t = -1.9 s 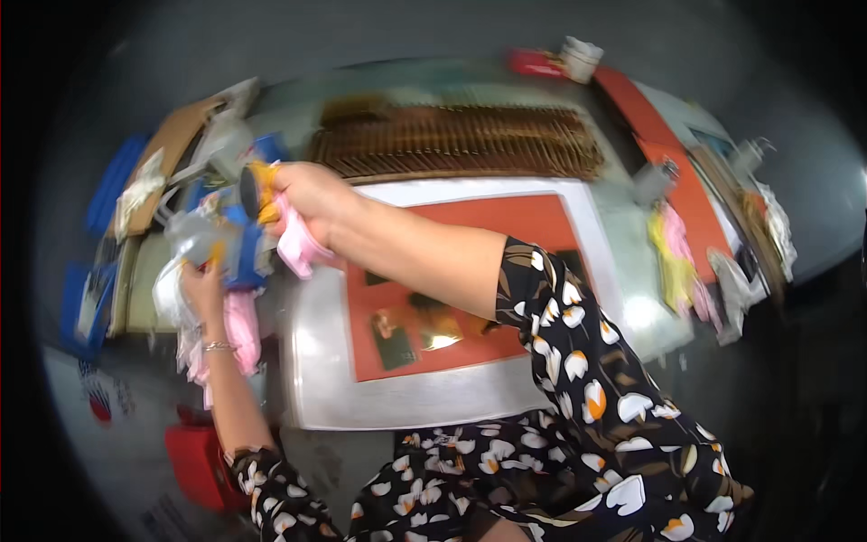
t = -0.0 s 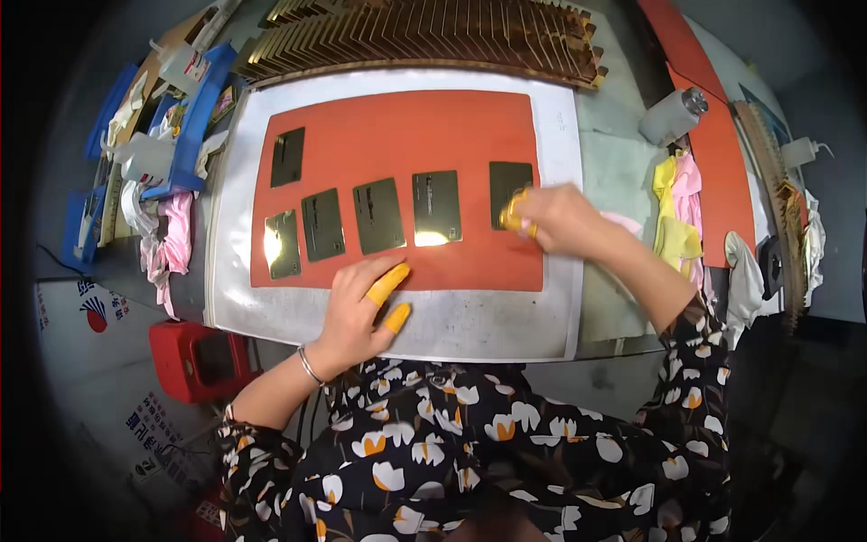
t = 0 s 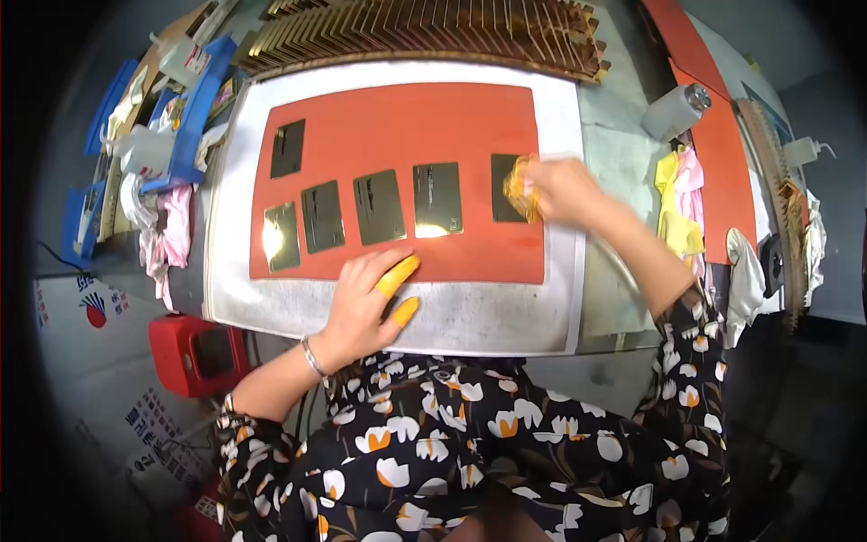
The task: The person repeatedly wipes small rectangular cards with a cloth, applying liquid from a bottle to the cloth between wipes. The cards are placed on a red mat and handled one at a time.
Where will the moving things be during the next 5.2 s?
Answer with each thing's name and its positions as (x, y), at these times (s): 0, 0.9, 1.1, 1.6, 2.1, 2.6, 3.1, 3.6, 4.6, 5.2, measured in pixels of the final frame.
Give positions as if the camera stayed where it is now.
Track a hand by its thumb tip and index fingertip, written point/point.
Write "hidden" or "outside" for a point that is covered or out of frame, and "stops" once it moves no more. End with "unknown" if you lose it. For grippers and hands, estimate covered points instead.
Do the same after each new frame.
pink cloth with dark round pad: (526, 190) (485, 185) (447, 161) (448, 172) (469, 212) (408, 213) (431, 191) (438, 211) (363, 239) (368, 198)
left hand: (409, 301)/(410, 260) (386, 299)/(378, 248) (369, 263)/(340, 189) (386, 241)/(369, 180) (372, 243)/(381, 176) (334, 243)/(331, 169) (287, 276)/(259, 219) (289, 278)/(261, 216) stops
right hand: (526, 187)/(525, 185) (436, 194)/(438, 189) (434, 172)/(433, 170) (436, 187)/(435, 184) (467, 223)/(465, 220) (396, 209)/(399, 200) (390, 201)/(390, 200) (400, 224)/(395, 223) (373, 236)/(361, 234) (336, 198)/(335, 194)

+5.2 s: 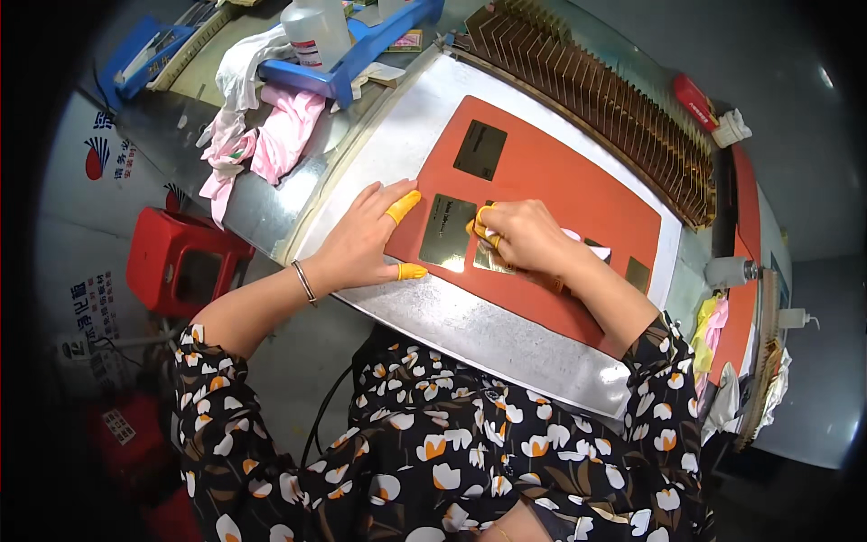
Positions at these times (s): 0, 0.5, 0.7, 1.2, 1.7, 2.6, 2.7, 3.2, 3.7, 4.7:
pink cloth with dark round pad: (528, 238) (541, 273) (535, 274) (527, 266) (506, 248) (510, 173) (484, 181) (484, 147) (504, 133) (514, 164)
right hand: (497, 220)/(496, 216) (494, 262)/(492, 258) (502, 265)/(500, 264) (516, 271)/(517, 269) (507, 240)/(509, 237) (478, 166)/(475, 162) (477, 168)/(474, 164) (485, 135)/(485, 132) (498, 128)/(499, 126) (504, 169)/(505, 168)

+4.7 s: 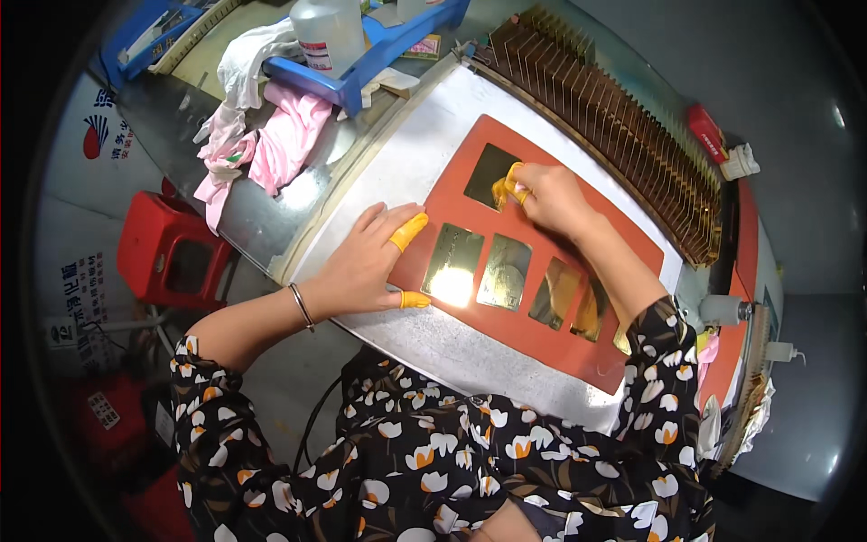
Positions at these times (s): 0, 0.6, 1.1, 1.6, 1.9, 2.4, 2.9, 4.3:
pink cloth with dark round pad: (520, 192) (527, 206) (442, 29) (389, 12) (395, 12) (388, 11) (511, 106) (455, 253)
left hand: (421, 304)/(421, 219) (412, 283)/(410, 205) (343, 48)/(288, 24) (345, 54)/(317, 29) (349, 51)/(319, 30) (348, 51)/(319, 33) (328, 104)/(291, 60) (407, 288)/(413, 222)
right hand: (509, 196)/(511, 195) (512, 169)/(507, 177) outside outside outside outside (480, 45)/(482, 73) (444, 266)/(445, 262)

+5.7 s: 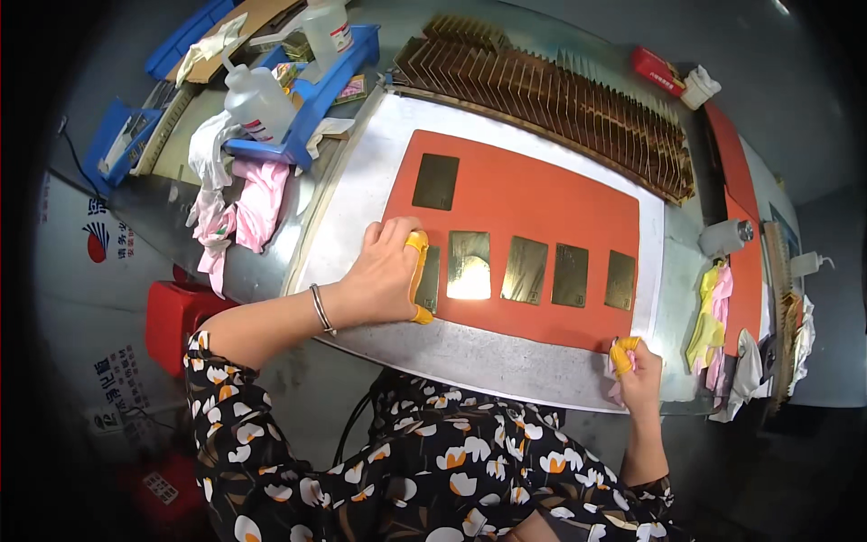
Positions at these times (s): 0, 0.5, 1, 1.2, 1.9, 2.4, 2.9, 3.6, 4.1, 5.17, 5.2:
pink cloth with dark round pad: (618, 373) (624, 356) (627, 362) (629, 364) (627, 351) stops
shiny gold metal card: (424, 278) (447, 38) (512, 50) (524, 40) hidden hidden hidden hidden hidden hidden hidden
shiny gold metal card: (469, 266) (469, 266) (469, 266) (469, 266) (472, 281) (525, 26) (519, 47) (536, 14) (537, 58) (521, 46) (521, 46)
left hand: (419, 309)/(418, 248) (466, 72)/(450, 11) (509, 65)/(527, 27) (521, 53)/(531, 15) (468, 314)/(480, 248) (522, 49)/(528, 8) (509, 59)/(525, 33) (534, 28)/outside (517, 73)/(526, 51) (514, 66)/(517, 30) (515, 66)/(519, 30)
right hand: (614, 347)/(612, 350) (630, 325)/(629, 326) (638, 329)/(636, 331) (645, 333)/(641, 334) (637, 318)/(634, 320) (632, 324)/(630, 326) stops

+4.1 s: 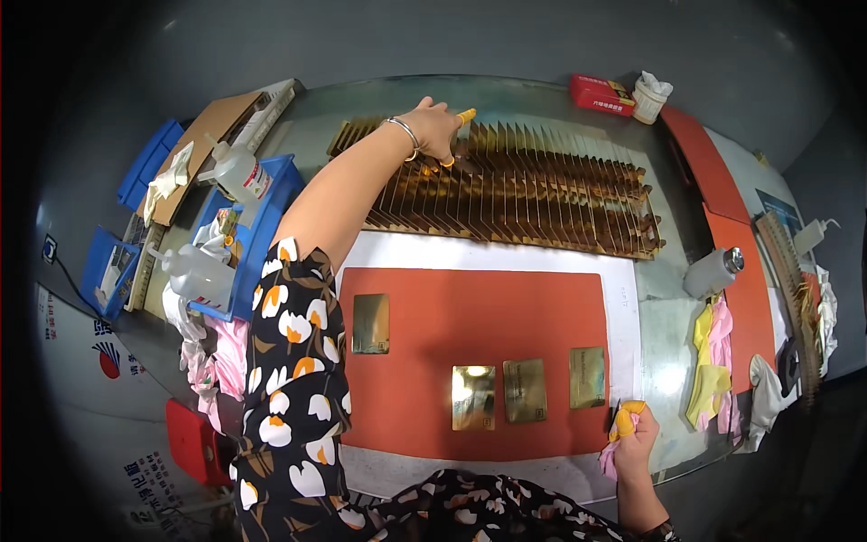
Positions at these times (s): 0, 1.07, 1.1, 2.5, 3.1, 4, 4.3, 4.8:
shiny gold metal card: (370, 324) (370, 324) (370, 324) (370, 324) (375, 330) (459, 129) (469, 140) hidden
shiny gold metal card: (459, 138) (439, 131) (439, 131) (456, 131) hidden hidden hidden hidden
left hand: (443, 164)/(449, 133) (436, 158)/(434, 111) (437, 157)/(435, 111) (453, 146)/(463, 112) (379, 356)/(370, 296) (454, 153)/(457, 114) (461, 162)/(461, 125) (469, 406)/(463, 318)

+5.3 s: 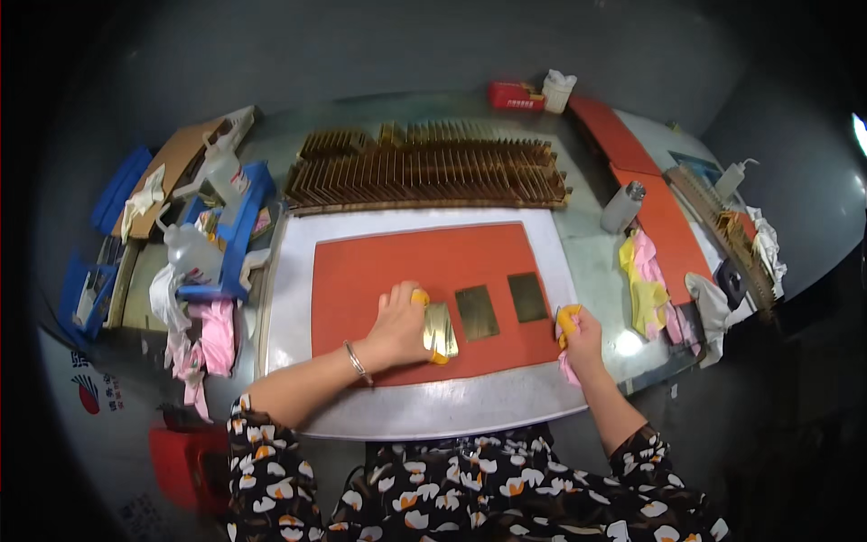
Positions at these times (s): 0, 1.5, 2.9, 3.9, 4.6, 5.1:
shiny gold metal card: (477, 313) (477, 313) (477, 313) (447, 262) (373, 132) (387, 138)
left hand: (441, 355)/(423, 300) (436, 198)/(425, 171) (391, 140)/(383, 113) (442, 289)/(434, 218) (366, 151)/(370, 113) (377, 159)/(384, 121)
right hand: (562, 314)/(559, 319) (565, 327)/(563, 330) (574, 326)/(572, 326) (567, 321)/(565, 325) (580, 325)/(579, 329) (577, 327)/(576, 330)

